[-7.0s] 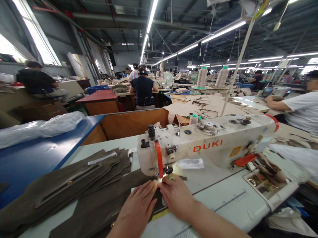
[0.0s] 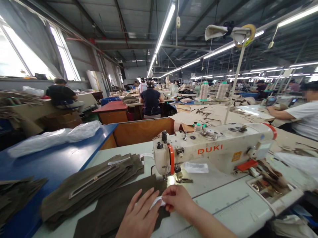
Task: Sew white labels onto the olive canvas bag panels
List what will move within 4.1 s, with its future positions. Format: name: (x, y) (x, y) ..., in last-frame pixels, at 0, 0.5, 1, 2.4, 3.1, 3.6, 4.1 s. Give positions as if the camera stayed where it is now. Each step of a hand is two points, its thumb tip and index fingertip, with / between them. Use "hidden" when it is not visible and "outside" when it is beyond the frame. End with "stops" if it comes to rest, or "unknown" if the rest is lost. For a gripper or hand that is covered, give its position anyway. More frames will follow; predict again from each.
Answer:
olive canvas bag panel: (122, 208) (125, 204) (125, 201) (126, 202) (125, 202) (125, 201) (126, 199)
white label: (155, 203) (152, 194) (156, 193) (155, 193) (153, 188) (155, 188) (155, 186)
left hand: (155, 209)/(161, 200) (155, 196)/(163, 195) (155, 197)/(165, 197) (153, 199)/(165, 196) (157, 197)/(164, 188) (161, 198)/(167, 189) (163, 196)/(168, 187)
right hand: (159, 198)/(161, 200) (171, 201)/(165, 199) (166, 231)/(161, 213) (168, 217)/(165, 210) (167, 193)/(166, 190) (169, 190)/(168, 192) (170, 188)/(169, 191)

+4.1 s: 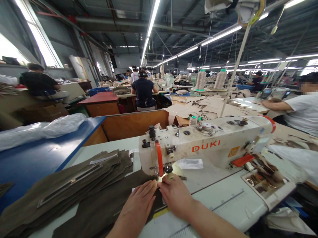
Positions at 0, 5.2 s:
olive canvas bag panel: (107, 206) (61, 190)
white label: (144, 186) (93, 163)
right hand: (161, 188)/(160, 191) (178, 181)/(173, 183)

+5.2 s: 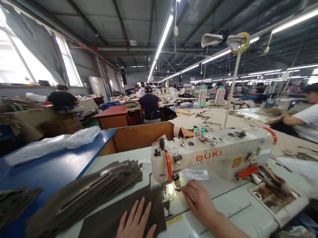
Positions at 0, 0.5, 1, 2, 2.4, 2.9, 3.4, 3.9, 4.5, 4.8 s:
olive canvas bag panel: hidden hidden (123, 214) (116, 223) (117, 221) (117, 218) (117, 216) stops
white label: hidden (191, 173) (177, 193) (157, 208) (147, 206) (151, 204) stops
right hand: (185, 191)/(181, 193) (199, 171)/(197, 174) (185, 192)/(183, 197) (154, 207)/(156, 209) (167, 210)/(162, 207) outside/(158, 227) stops

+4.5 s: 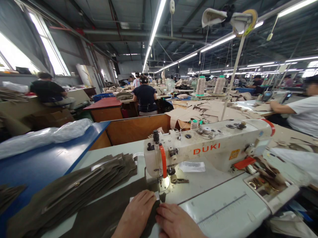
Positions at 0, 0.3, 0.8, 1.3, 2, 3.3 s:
olive canvas bag panel: (109, 212) (110, 212) (110, 211) (110, 214) (112, 209) (113, 204)
white label: (145, 198) (145, 197) (145, 198) (145, 201) (147, 191) (149, 188)
left hand: (145, 205)/(156, 200) (146, 205)/(157, 201) (145, 206)/(156, 201) (145, 209)/(157, 200) (155, 201)/(160, 191) (157, 199)/(163, 188)
right hand: outside/(153, 220) outside/(153, 220) outside/(153, 220) (161, 204)/(161, 204) (164, 194)/(162, 193) (164, 191)/(164, 194)

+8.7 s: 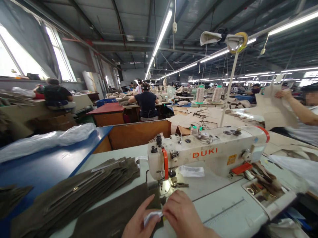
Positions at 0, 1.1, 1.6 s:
olive canvas bag panel: (117, 214) (112, 220) (110, 220)
white label: (153, 216) (145, 205) (146, 206)
left hand: (152, 212)/(152, 198) (148, 211)/(157, 207) (146, 213)/(157, 208)
right hand: (166, 209)/(166, 214) (163, 199)/(159, 201) outside/(157, 229)

